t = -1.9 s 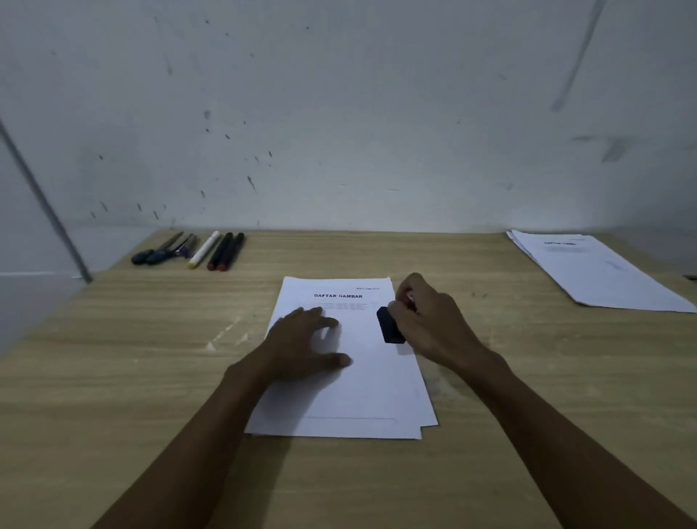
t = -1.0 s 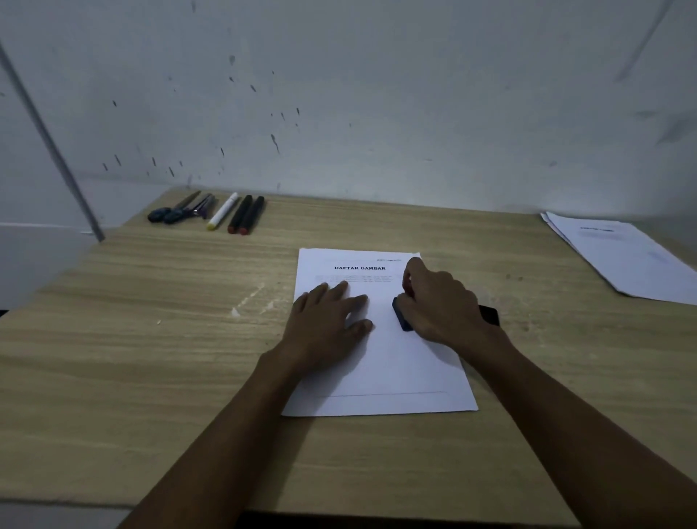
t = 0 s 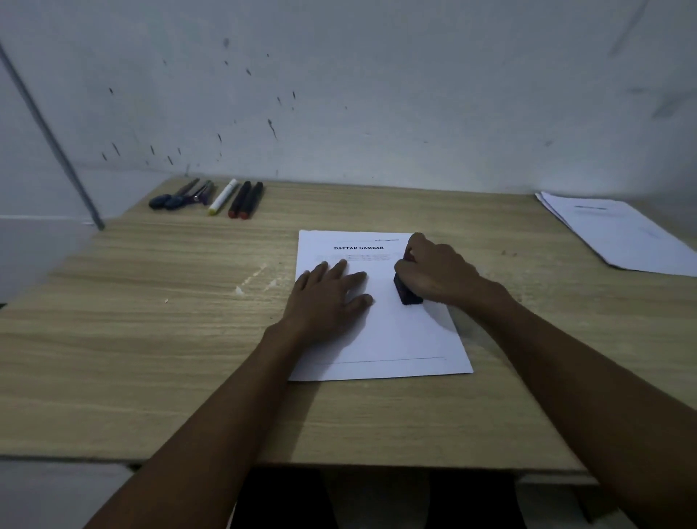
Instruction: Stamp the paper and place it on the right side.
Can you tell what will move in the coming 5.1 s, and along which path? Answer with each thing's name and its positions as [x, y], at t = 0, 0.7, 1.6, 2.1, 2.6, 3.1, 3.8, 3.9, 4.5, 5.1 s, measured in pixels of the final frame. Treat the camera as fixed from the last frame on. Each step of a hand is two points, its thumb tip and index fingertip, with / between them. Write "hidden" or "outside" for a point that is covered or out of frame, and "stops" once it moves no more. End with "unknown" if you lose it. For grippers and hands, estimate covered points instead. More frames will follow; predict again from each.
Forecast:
rubber stamp with red handle: [407, 282] [495, 277] [487, 269] [484, 273] [495, 275] stops
white sheet titled DAFTAR GAMBAR: [370, 299] [370, 299] [370, 299] [370, 299] [370, 297] [358, 295] [350, 222] [364, 215] [552, 193] [613, 240]
left hand: [369, 297]/[366, 280] [389, 271]/[383, 250] [358, 265]/[355, 249] [321, 276]/[290, 272] [322, 275]/[306, 271] [290, 266]/[285, 256] [278, 214]/[280, 216] [290, 204]/[290, 207] [501, 164]/[495, 170] [582, 216]/[568, 212]
right hand: [404, 266]/[410, 262] [494, 260]/[506, 260] [469, 287]/[502, 255] [457, 283]/[487, 271] [412, 310]/[439, 285] [415, 305]/[441, 282] [434, 253]/[425, 270] [448, 247]/[443, 265] [652, 216]/[644, 225] outside

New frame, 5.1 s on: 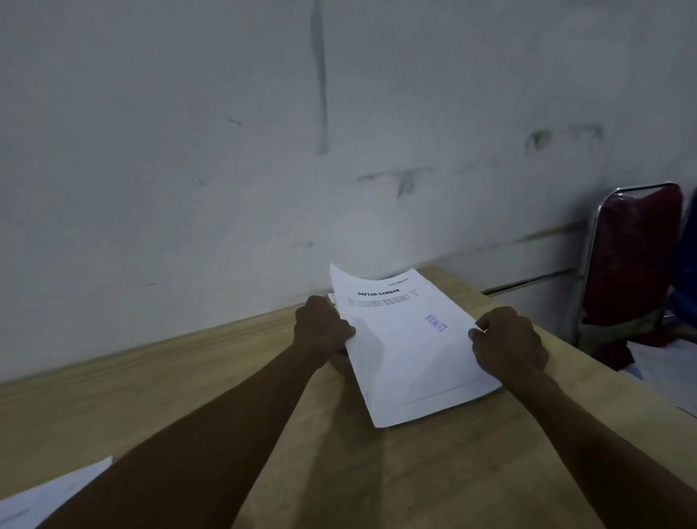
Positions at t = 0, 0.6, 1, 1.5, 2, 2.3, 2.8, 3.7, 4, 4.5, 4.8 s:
white sheet titled DAFTAR GAMBAR: [405, 338] [410, 330] [424, 312] stops
left hand: [352, 332]/[339, 330] [366, 320]/[349, 311] [332, 334]/[313, 334] [27, 486]/[18, 483] outside outside outside outside outside outside outside
right hand: [471, 327]/[481, 324] [455, 319]/[469, 310] [359, 381]/[368, 365] outside/[160, 467] outside/[157, 528] outside outside outside outside outside outside

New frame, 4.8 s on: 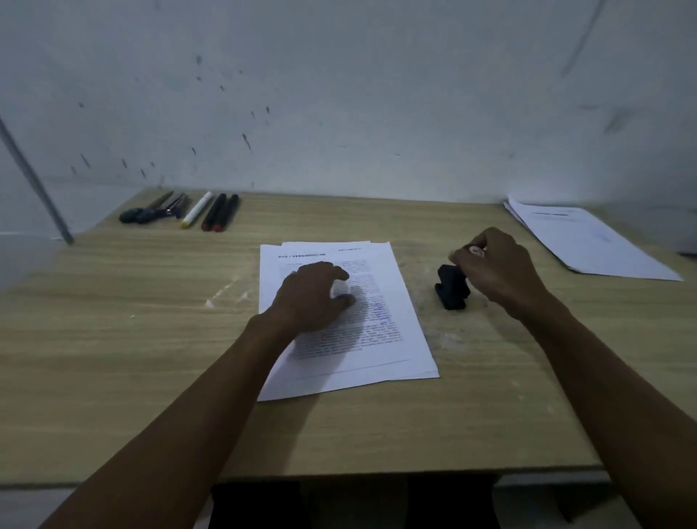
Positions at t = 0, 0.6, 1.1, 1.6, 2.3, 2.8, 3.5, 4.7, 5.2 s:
white sheet titled BAB I PENDAHULUAN: [333, 313] [333, 313] [333, 313] [336, 311] [311, 253] [393, 178] [569, 236] [585, 239] [585, 239]
left hand: [355, 295]/[346, 270] [366, 271]/[362, 256] [293, 260]/[276, 254] [285, 281]/[271, 279] [240, 242]/[244, 245] [321, 147]/[313, 151] [520, 201]/[515, 201] [561, 206]/[548, 199] [466, 191]/[459, 187]
right hand: [455, 252]/[465, 254] [446, 262]/[458, 264] [432, 260]/[463, 253] [388, 303]/[408, 275] [383, 266]/[376, 276] [469, 208]/[477, 229] [650, 242]/[650, 243] [606, 228]/[611, 226] [495, 239]/[498, 238]

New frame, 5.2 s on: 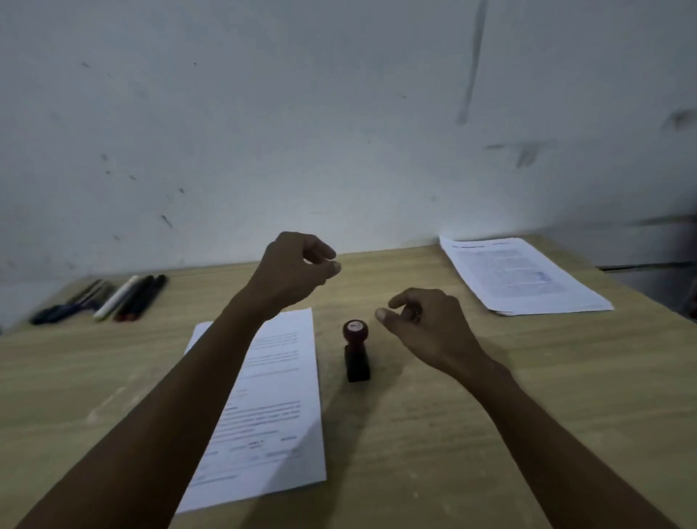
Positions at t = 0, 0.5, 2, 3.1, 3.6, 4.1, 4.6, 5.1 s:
rubber stamp with red handle: [356, 347] [355, 349] [273, 378] [288, 367] [355, 356] [346, 350] stops
left hand: [339, 264]/[334, 260] [241, 377]/[239, 349] [252, 410]/[248, 364] [255, 411]/[250, 367] [256, 369]/[251, 342] [201, 359]/[196, 345] [185, 374]/[175, 359] [186, 377]/[173, 362]
right hand: [375, 309]/[388, 303] [336, 348]/[349, 329] [263, 361]/[277, 344] [280, 340]/[294, 344] [340, 336]/[358, 334] [328, 330]/[348, 329] [335, 333]/[350, 330] [335, 333]/[354, 332]

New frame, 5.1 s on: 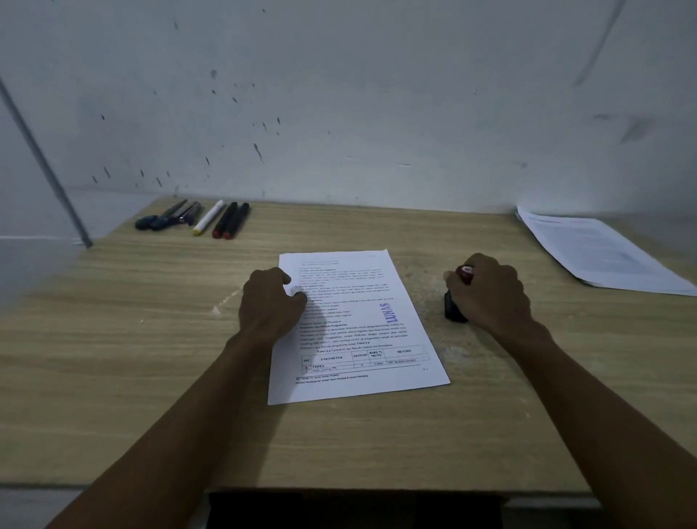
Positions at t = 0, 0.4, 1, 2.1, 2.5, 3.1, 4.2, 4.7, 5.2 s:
black stamp cap: [454, 316] [449, 302] [450, 297] [453, 299] [461, 303] [461, 303] hidden hidden hidden
white sheet with text and a table: [346, 320] [346, 320] [346, 320] [346, 320] [346, 320] [347, 321] [337, 290] [376, 245] [532, 212]
left hand: [301, 290]/[285, 276] [304, 285]/[292, 271] [331, 277]/[326, 267] [377, 278]/[374, 269] [305, 280]/[286, 271] [304, 311]/[275, 296] [289, 281]/[276, 293] [304, 225]/[305, 231] [459, 188]/[453, 188]
right hand: [447, 270]/[462, 274] [439, 304]/[459, 271] [445, 293]/[464, 255] [448, 296]/[465, 301] [452, 303]/[472, 305] [407, 327]/[413, 318] [401, 308]/[409, 315] [459, 252]/[450, 256] [605, 227]/[613, 218]

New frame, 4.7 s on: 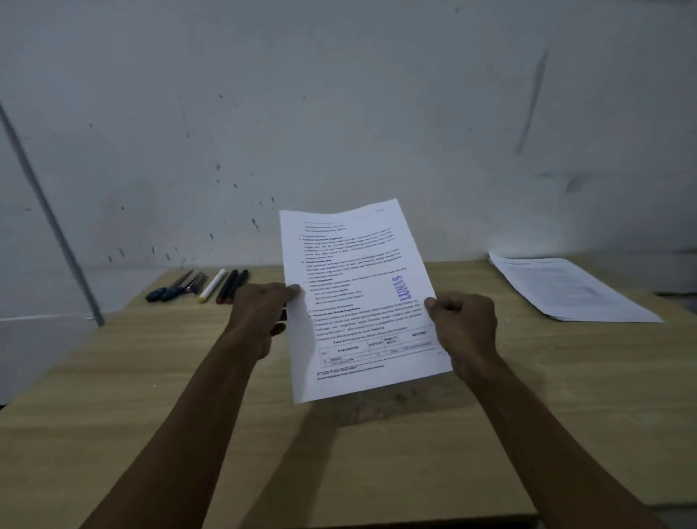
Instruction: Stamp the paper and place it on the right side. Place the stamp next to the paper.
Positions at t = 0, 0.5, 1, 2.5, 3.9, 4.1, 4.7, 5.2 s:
rubber stamp with red handle: [445, 335] [445, 335] [445, 335] hidden [446, 323] [445, 324] [473, 316] [508, 282]
black stamp cap: hidden hidden hidden hidden [443, 338] [439, 339] [467, 333] [501, 295]
white sheet with text and a table: [357, 299] [476, 265] [559, 294] [569, 289] [571, 282] stops
left hand: [298, 286]/[299, 291] [424, 246]/[419, 247] [510, 279]/[500, 276] [531, 280]/[532, 276] [414, 295]/[422, 291] [408, 316]/[423, 309] [437, 320]/[454, 312] [472, 289]/[478, 284]
right hand: [429, 299]/[422, 303] [548, 269]/[552, 261] [617, 306]/[623, 295] [610, 297]/[619, 291] [436, 342]/[457, 325] [429, 341]/[453, 337] [463, 325]/[477, 333] [498, 287]/[512, 296]

